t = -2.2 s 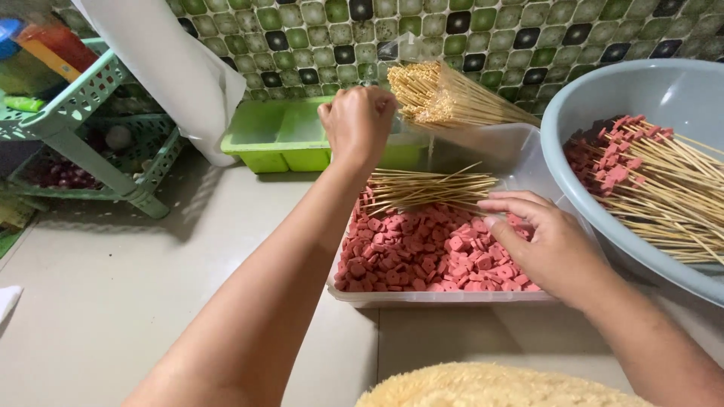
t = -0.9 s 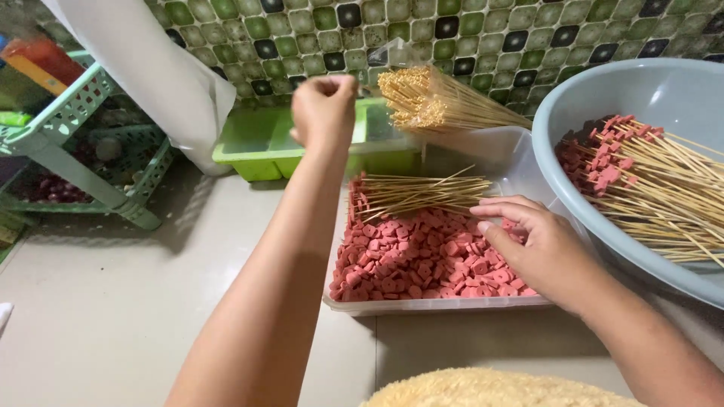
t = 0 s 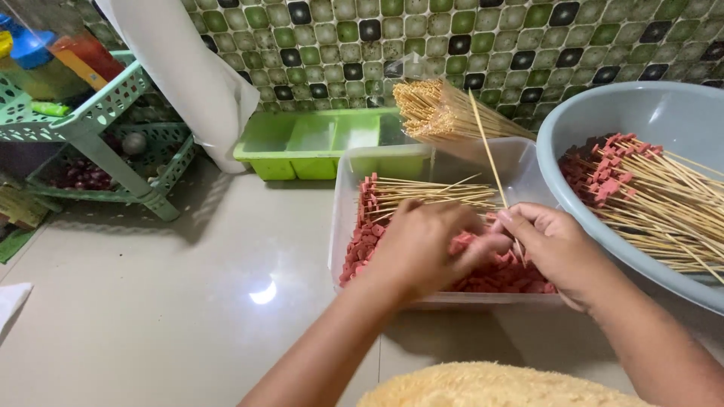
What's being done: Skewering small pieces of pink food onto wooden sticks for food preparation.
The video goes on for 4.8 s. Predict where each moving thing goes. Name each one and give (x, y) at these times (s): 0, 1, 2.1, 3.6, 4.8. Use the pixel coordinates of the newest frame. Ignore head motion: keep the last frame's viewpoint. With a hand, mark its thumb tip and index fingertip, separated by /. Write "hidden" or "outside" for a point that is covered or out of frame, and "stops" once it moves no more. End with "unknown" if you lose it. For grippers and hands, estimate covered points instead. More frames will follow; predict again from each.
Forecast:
wooden skewer: (494, 172) (446, 195) (453, 214) (447, 216) (447, 223)
pink sausage slice: hidden hidden hidden (379, 192) (385, 205)
left hand: (506, 245)/(477, 242) (418, 238)/(406, 236) (395, 213)/(399, 205) (383, 198)/(379, 171) (385, 204)/(388, 206)
right hand: (508, 215)/(490, 230) (499, 235)/(485, 221) (498, 234)/(483, 231) (495, 242)/(483, 235) (493, 245)/(478, 240)

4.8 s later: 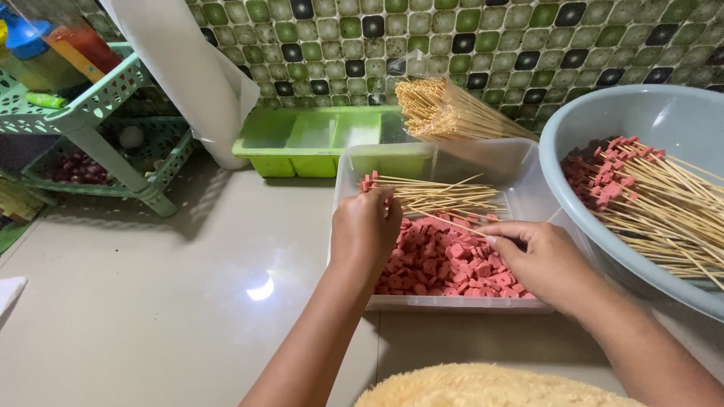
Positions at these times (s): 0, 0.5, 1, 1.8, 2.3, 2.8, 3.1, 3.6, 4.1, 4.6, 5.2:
wooden skewer: (449, 223) (452, 227) (453, 225) (435, 192) hidden hidden hidden hidden hidden hidden hidden
wooden skewer: hidden hidden hidden hidden hidden hidden (406, 87) (528, 207) (520, 188) (505, 191) (459, 193)
left hand: (387, 203)/(390, 205) (387, 205)/(393, 206) (402, 210)/(400, 208) (377, 175)/(368, 189) (415, 115)/(403, 140) (409, 97)/(407, 116) (367, 74)/(379, 85) (512, 249)/(512, 246) (425, 254)/(421, 239) (418, 251)/(423, 236) (387, 221)/(403, 197)
right hand: (496, 245)/(480, 240) (493, 246)/(479, 240) (494, 243)/(479, 237) (496, 219)/(500, 188) (499, 229)/(494, 210) (503, 230)/(497, 220) (504, 231)/(497, 222) (565, 179)/(493, 217) (513, 217)/(498, 235) (499, 218)/(488, 246) (499, 222)/(484, 251)

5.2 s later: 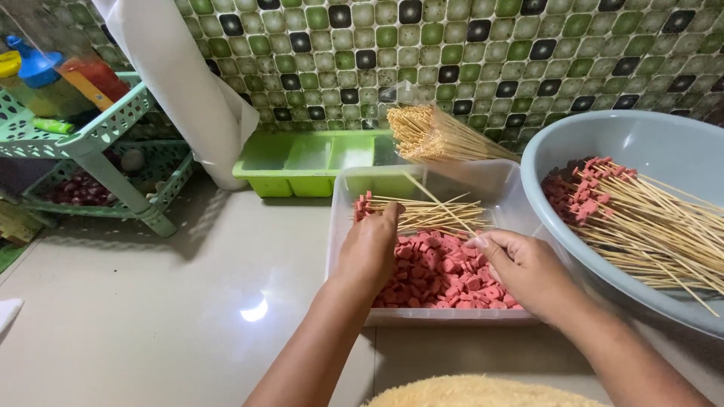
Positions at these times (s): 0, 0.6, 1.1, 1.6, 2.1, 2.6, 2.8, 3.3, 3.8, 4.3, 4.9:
wooden skewer: (448, 211) (436, 227) (435, 228) (434, 229) (439, 228) (442, 228) (440, 229) (448, 235) (438, 192) (438, 206) hidden
pink sausage slice: hidden (372, 201) (372, 203) (373, 205) (373, 208) (375, 215) (376, 218) hidden hidden hidden hidden
left hand: (382, 239)/(396, 216) (384, 201)/(371, 184) (373, 196)/(360, 184) (379, 195)/(363, 182) (386, 198)/(376, 177) (395, 203)/(387, 191) (393, 205)/(389, 194) (402, 219)/(407, 213) (373, 196)/(370, 193) (383, 180)/(376, 187) (421, 142)/(414, 149)
right hand: (485, 238)/(473, 266) (480, 252)/(464, 254) (482, 250)/(465, 253) (479, 252)/(463, 255) (479, 249)/(461, 257) (483, 250)/(465, 256) (484, 252)/(463, 259) (483, 252)/(469, 258) (491, 227)/(513, 185) (489, 236)/(504, 195) (491, 241)/(496, 208)

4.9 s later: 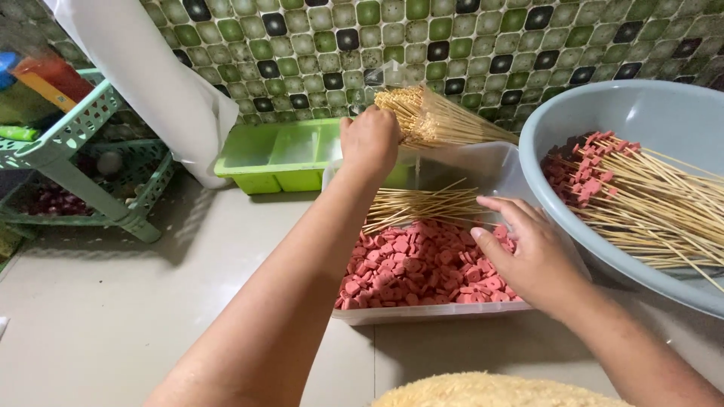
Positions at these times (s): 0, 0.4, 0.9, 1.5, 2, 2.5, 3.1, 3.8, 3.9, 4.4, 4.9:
wooden skewer: hidden hidden (374, 112) (459, 203) (436, 250) (398, 274) (477, 208) (477, 205) (474, 206) (468, 207) (433, 215)
left hand: (403, 130)/(397, 137) (397, 131)/(390, 136) (336, 94)/(339, 98) (471, 245)/(468, 239) (496, 328)/(492, 323) (492, 317)/(486, 317) (493, 304)/(487, 294) (400, 272)/(400, 280) (402, 272)/(403, 274) (408, 273)/(419, 260) (392, 235)/(392, 214)
right hand: (478, 233)/(483, 197) (478, 236)/(475, 206) (479, 238)/(473, 215) (491, 217)/(463, 211) (461, 248)/(452, 272) (465, 273)/(446, 290) (490, 227)/(477, 237) (488, 230)/(505, 175) (488, 227)/(501, 178) (489, 235)/(482, 193) (475, 244)/(458, 229)

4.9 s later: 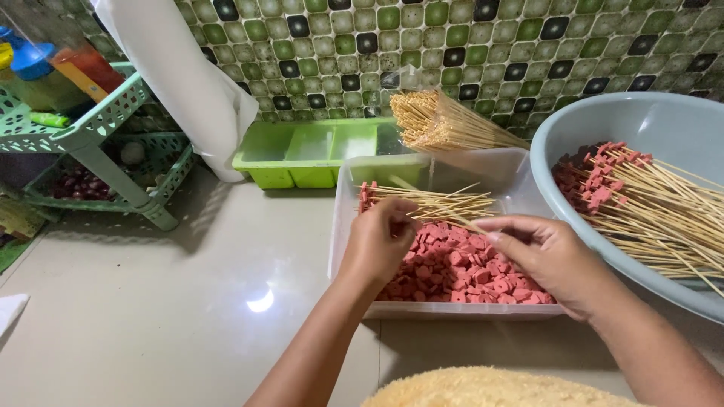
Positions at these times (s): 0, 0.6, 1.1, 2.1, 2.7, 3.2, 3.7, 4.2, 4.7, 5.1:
wooden skewer: (452, 213) (441, 225) stops
left hand: (412, 230)/(412, 210) (378, 202)/(372, 188) (375, 199)/(358, 184) (379, 199)/(358, 184) (374, 200)/(356, 187) (376, 200)/(357, 186) (379, 206)/(360, 188) (381, 204)/(375, 195) (384, 207)/(384, 202) (383, 211)/(387, 202)
right hand: (494, 242)/(477, 227) (486, 249)/(469, 240) stops

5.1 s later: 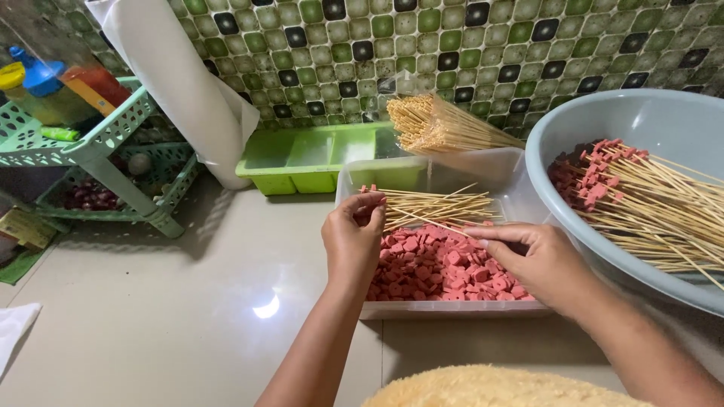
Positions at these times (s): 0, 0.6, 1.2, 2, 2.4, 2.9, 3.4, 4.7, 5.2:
wooden skewer: (441, 226) (441, 225) (446, 227) (440, 200) hidden hidden hidden hidden hidden
wooden skewer: hidden hidden hidden hidden hidden hidden (394, 114) (504, 186) (502, 185)
left hand: (380, 211)/(383, 203) (381, 211)/(374, 191) (379, 211)/(377, 183) (381, 185)/(376, 199) (388, 129)/(389, 144) (397, 129)/(403, 131) (366, 92)/(365, 93) (419, 264)/(411, 268) (418, 264)/(408, 270)
right hand: (490, 251)/(471, 238) (487, 250)/(474, 235) (488, 244)/(479, 244) (502, 229)/(510, 185) (505, 228)/(506, 189) (505, 229)/(505, 191) (505, 230)/(501, 197) (512, 222)/(503, 235) (510, 224)/(499, 234)

